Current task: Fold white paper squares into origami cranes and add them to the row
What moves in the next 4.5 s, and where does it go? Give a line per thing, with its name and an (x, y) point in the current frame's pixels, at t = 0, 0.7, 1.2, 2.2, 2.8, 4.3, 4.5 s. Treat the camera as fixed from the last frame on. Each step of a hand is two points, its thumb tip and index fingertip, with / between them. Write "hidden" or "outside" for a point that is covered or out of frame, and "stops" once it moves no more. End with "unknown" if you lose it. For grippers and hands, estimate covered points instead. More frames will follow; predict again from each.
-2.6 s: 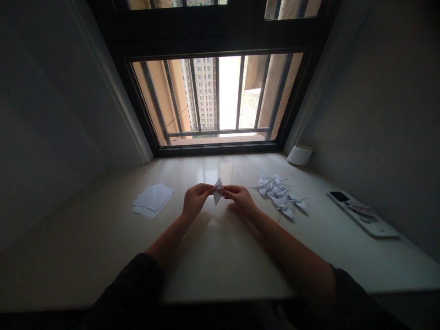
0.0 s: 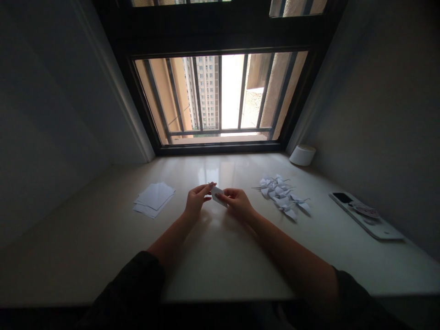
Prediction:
right hand: (218, 195)/(219, 198) (220, 194)/(221, 199) (218, 195)/(218, 199) (220, 193)/(220, 199) (222, 189)/(221, 195) (222, 192)/(220, 181) (222, 191)/(221, 182)

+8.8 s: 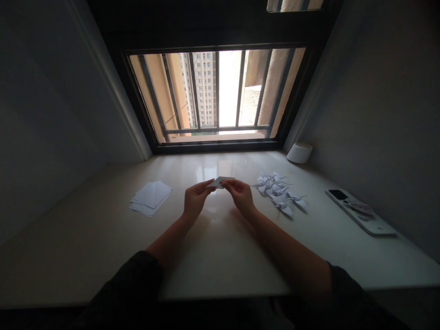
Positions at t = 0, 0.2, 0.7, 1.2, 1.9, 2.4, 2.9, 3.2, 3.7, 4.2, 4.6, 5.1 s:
right hand: (224, 184)/(222, 183) (224, 184)/(222, 183) (223, 185)/(222, 181) (222, 185)/(223, 180) (225, 183)/(225, 179) (223, 186)/(223, 181) (223, 185)/(223, 180) (223, 185)/(223, 180) (222, 187)/(222, 183) (226, 183)/(233, 185) stops

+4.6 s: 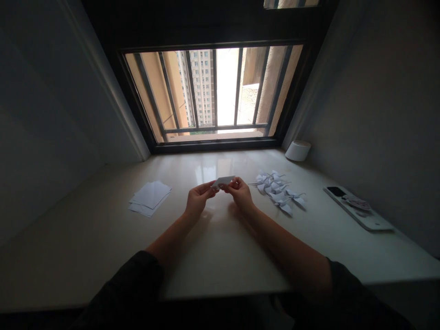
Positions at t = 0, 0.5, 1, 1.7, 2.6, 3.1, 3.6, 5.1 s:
partly folded white origami paper: (221, 182) (221, 183) (221, 188) (214, 181) (213, 185) (213, 183) stops
left hand: (216, 188)/(215, 181) (216, 188)/(216, 183) (219, 190)/(221, 194) (217, 189)/(204, 171) (218, 189)/(216, 182) (214, 187)/(214, 185) stops
right hand: (222, 186)/(233, 185) (225, 182)/(231, 182) (226, 185)/(222, 182) (223, 182)/(219, 179) (220, 186)/(217, 183) (220, 187)/(218, 185) (219, 187)/(218, 183) (221, 186)/(223, 182)

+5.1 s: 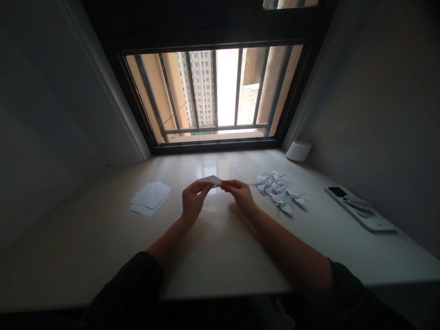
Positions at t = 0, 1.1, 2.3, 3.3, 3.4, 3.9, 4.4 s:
left hand: (212, 186)/(211, 184) (214, 187)/(203, 190) (211, 185)/(199, 191) (212, 187)/(197, 185) (212, 186)/(197, 185) (210, 184)/(199, 182) (207, 182)/(200, 177)
right hand: (222, 186)/(223, 182) (222, 186)/(225, 184) (221, 184)/(219, 186) (218, 188)/(218, 191) stops

